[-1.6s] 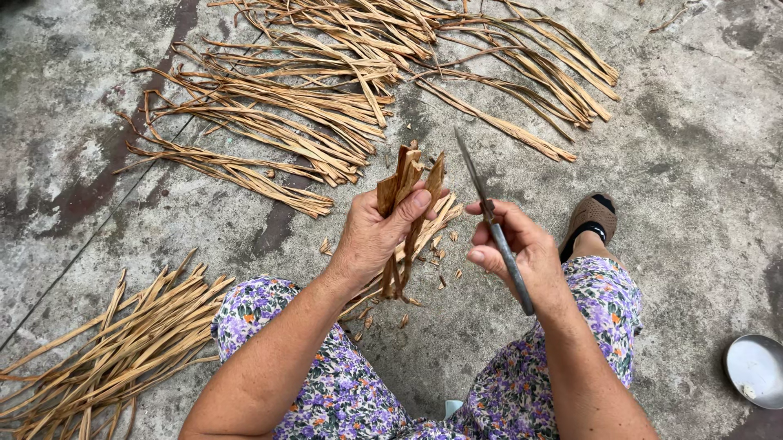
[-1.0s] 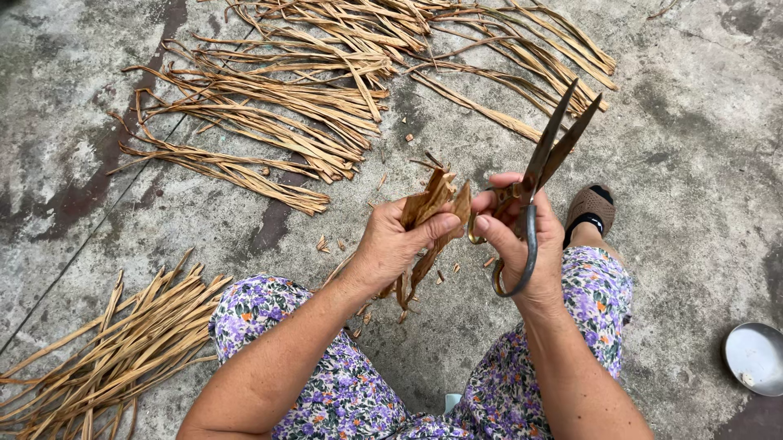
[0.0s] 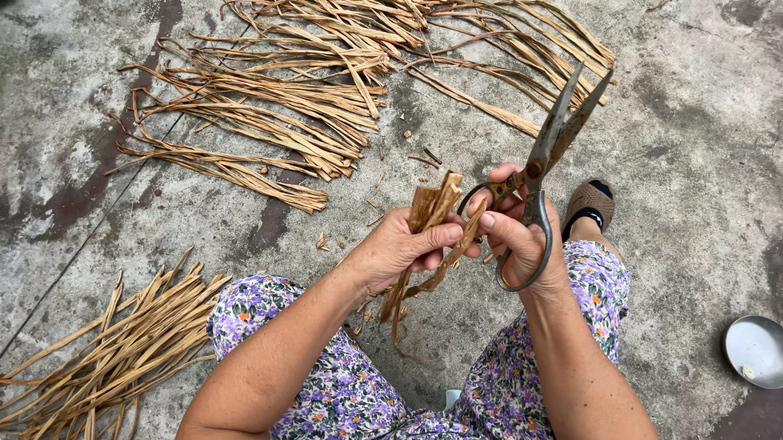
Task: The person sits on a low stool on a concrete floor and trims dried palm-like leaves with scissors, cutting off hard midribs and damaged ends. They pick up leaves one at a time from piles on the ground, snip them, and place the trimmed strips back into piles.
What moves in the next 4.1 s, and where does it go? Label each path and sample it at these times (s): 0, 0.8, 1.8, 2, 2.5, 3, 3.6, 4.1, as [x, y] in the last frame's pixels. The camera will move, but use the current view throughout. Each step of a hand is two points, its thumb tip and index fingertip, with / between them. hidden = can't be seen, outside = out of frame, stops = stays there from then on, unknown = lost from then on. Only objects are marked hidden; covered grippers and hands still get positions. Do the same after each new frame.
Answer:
large metal scissors: [535, 174] [534, 181] [482, 219] [510, 198] [570, 183] [585, 189] [576, 183] [501, 204]
bunch of dried leaves: [423, 235] [422, 224] [375, 199] [376, 191] [298, 149] [401, 243] [407, 170] [421, 229]
left hand: [455, 228]/[464, 229] [447, 221]/[449, 212] [410, 206]/[408, 190] [402, 188]/[403, 187] [343, 126]/[337, 123] [440, 226]/[429, 215] [439, 157]/[436, 156] [452, 218]/[449, 210]
right hand: [486, 218]/[496, 176] [479, 216]/[494, 176] [464, 252]/[469, 226] [484, 222]/[490, 204] [540, 206]/[540, 194] [558, 212]/[550, 203] [536, 199]/[543, 179] [468, 226]/[483, 191]

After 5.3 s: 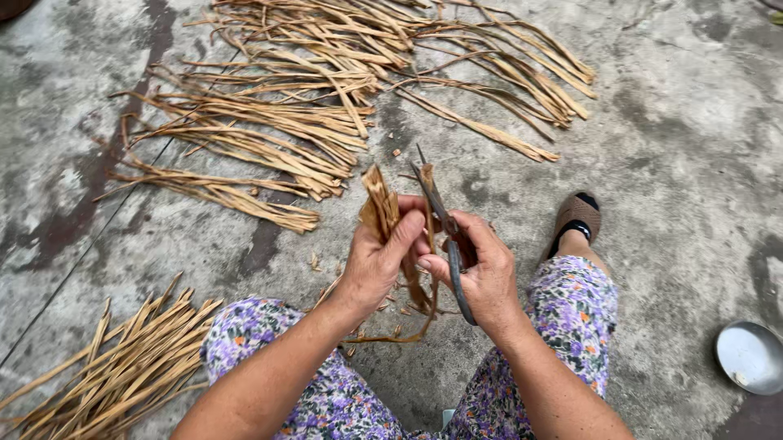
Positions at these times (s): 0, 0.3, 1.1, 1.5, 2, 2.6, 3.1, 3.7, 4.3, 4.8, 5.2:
large metal scissors: [449, 232] [439, 232] [446, 232] [458, 232] [556, 211] [586, 207] [588, 208] [515, 229] [496, 235] [507, 229] [523, 230]
bunch of dried leaves: [394, 236] [386, 233] [392, 234] [399, 240] [218, 135] [362, 259] [381, 257] [377, 192] [386, 209] [370, 186] [299, 125]
left hand: [418, 221]/[426, 213] [417, 224]/[416, 211] [423, 221]/[426, 213] [433, 230]/[436, 221] [233, 114]/[227, 108] [412, 232]/[411, 230] [429, 246]/[423, 236] [416, 181]/[411, 184] [422, 212]/[420, 211] [399, 188]/[400, 184] [307, 115]/[300, 112]
right hand: [418, 264]/[445, 215] [409, 271]/[442, 213] [413, 266]/[443, 218] [429, 252]/[445, 222] [533, 218]/[527, 207] [574, 229]/[551, 222] [573, 231]/[552, 221] [488, 260]/[504, 226] [475, 268]/[481, 237] [482, 253]/[490, 231] [492, 248]/[500, 226]

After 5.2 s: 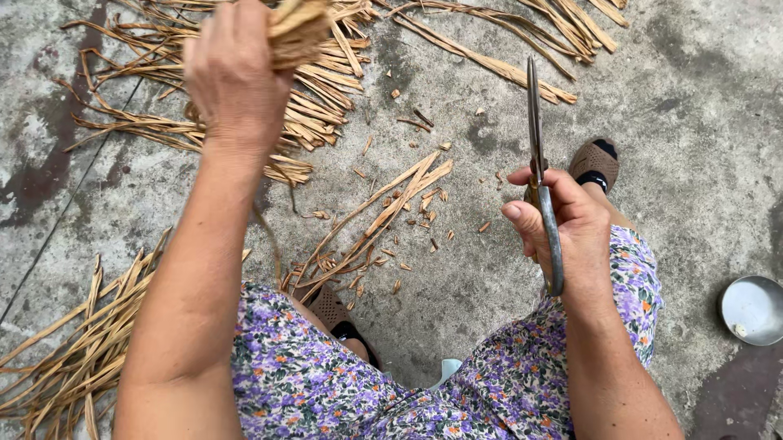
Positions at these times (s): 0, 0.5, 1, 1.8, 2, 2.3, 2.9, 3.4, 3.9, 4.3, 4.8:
large metal scissors: [540, 183] [561, 183] [563, 195] [558, 156] [565, 160] [558, 160] [546, 169] [527, 186] [461, 197] [459, 199] [487, 186]
bunch of dried leaves: [275, 55] [356, 199] [375, 210] [412, 211] [430, 231] [425, 228] [422, 226] [417, 223] [393, 203] [396, 204] [401, 207]
left hand: [284, 42]/[275, 37] [407, 172]/[399, 172] [415, 188]/[413, 179] [447, 194]/[446, 178] [462, 228]/[459, 212] [460, 225]/[468, 210] [460, 222]/[463, 205] [451, 211]/[453, 196] [424, 183]/[425, 170] [427, 188]/[428, 174] [433, 191]/[433, 180]
right hand: [503, 205]/[513, 179] [533, 210]/[531, 186] [536, 224]/[533, 196] [508, 186]/[525, 144] [504, 191]/[531, 146] [499, 194]/[521, 149] [488, 206]/[509, 155] [470, 212]/[494, 162] [429, 234]/[454, 172] [426, 235]/[443, 190] [453, 212]/[464, 187]

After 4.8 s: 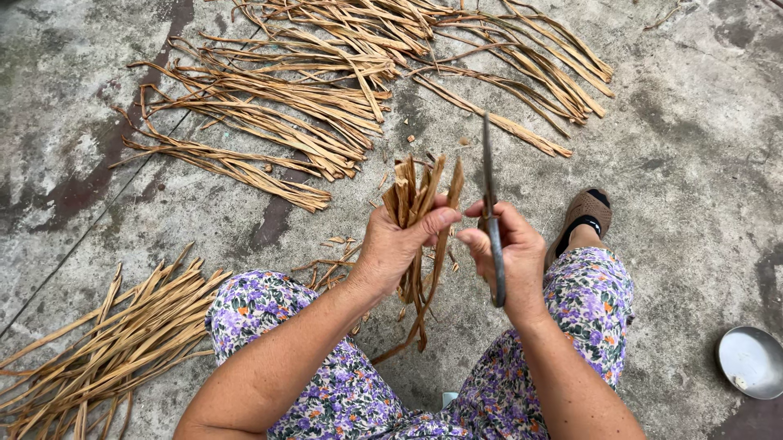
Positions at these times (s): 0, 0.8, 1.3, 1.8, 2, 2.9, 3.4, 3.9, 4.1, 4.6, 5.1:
large metal scissors: [491, 211] [611, 202] [631, 228] [587, 211] [547, 214] [533, 214] [487, 228] [462, 222] [462, 222] [466, 225] [544, 210]
bunch of dried leaves: [416, 226] [309, 172] [375, 247] [397, 182] [402, 164] [433, 249] [412, 219] [415, 219] [415, 219] [417, 222] [271, 134]
left hand: [445, 213]/[444, 205] [367, 150]/[368, 151] [410, 225]/[406, 215] [437, 168]/[433, 170] [434, 161]/[428, 161] [465, 249]/[468, 234] [435, 206]/[437, 202] [437, 207]/[440, 202] [439, 207]/[441, 202] [441, 209]/[442, 206] [285, 115]/[286, 105]
right hand: [461, 232]/[471, 213] [611, 228]/[573, 219] [632, 247]/[590, 241] [559, 229]/[555, 214] [514, 230]/[527, 203] [486, 228]/[504, 194] [453, 243]/[474, 199] [432, 253]/[457, 205] [431, 254]/[455, 210] [438, 249]/[449, 221] [527, 220]/[513, 206]

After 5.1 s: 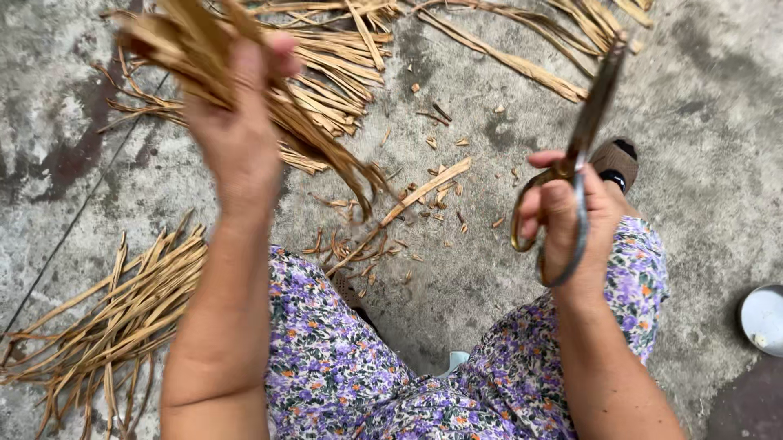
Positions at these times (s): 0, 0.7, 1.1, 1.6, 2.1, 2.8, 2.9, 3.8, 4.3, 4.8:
large metal scissors: [570, 167] [634, 160] [633, 163] [643, 145] [544, 166] [533, 176] [524, 182] [468, 187] [467, 193] [486, 180]
bunch of dried leaves: [245, 86] [384, 206] [386, 207] [445, 199] [441, 214] [439, 210] [440, 211] [410, 186] stops
left hand: [257, 60]/[260, 48] [433, 179]/[428, 175] [439, 188]/[425, 177] [475, 193]/[459, 198] [467, 201]/[466, 191] [464, 197]/[466, 186] [464, 195]/[467, 186] [427, 165]/[427, 159] [432, 163]/[433, 154] [432, 168]/[431, 163]
right hand: [549, 180]/[533, 163] [638, 185]/[583, 181] [629, 184]/[585, 175] [575, 165]/[608, 130] [493, 196]/[519, 152] [484, 191]/[511, 151] [481, 195]/[507, 154] [431, 229]/[470, 163] [433, 227]/[464, 174] [447, 210]/[464, 174]

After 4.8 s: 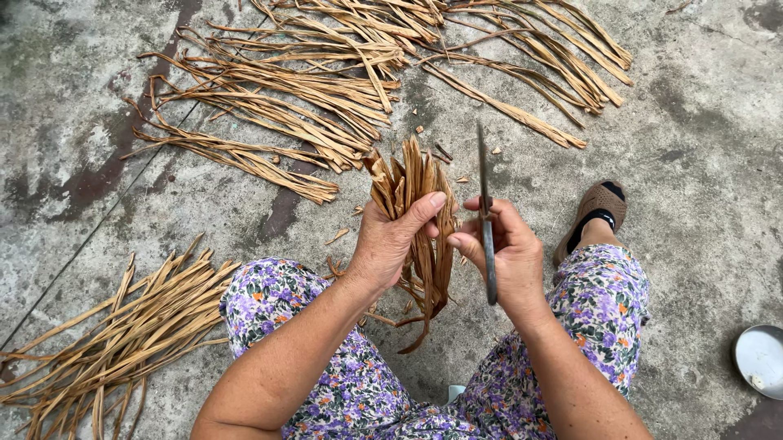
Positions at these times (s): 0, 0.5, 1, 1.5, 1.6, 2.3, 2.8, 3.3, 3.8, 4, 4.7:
large metal scissors: [486, 214] [489, 211] [488, 191] [565, 204] [511, 236] [412, 304] [471, 260] [532, 208] [534, 218] [513, 220] [513, 220]
bunch of dried leaves: [416, 220] [435, 225] [460, 210] [481, 225] [451, 240] [372, 176] [344, 131] [386, 171] [389, 175] [396, 184] [408, 198]
left hand: [438, 201]/[437, 197] [453, 209]/[460, 199] [473, 222]/[461, 173] [436, 182]/[474, 202] [429, 162]/[449, 168] [357, 89]/[374, 82] [362, 109]/[380, 104] [405, 178]/[418, 170] [401, 181]/[417, 174] [408, 193]/[417, 178] [419, 215]/[427, 188]
right hand: [450, 239]/[466, 207] [451, 240]/[474, 195] [458, 212]/[488, 175] [506, 231]/[513, 198] [486, 243]/[470, 224] [411, 321]/[395, 289] [463, 280]/[453, 243] [500, 242]/[518, 197] [500, 249]/[518, 206] [484, 253]/[509, 208] [490, 254]/[500, 224]

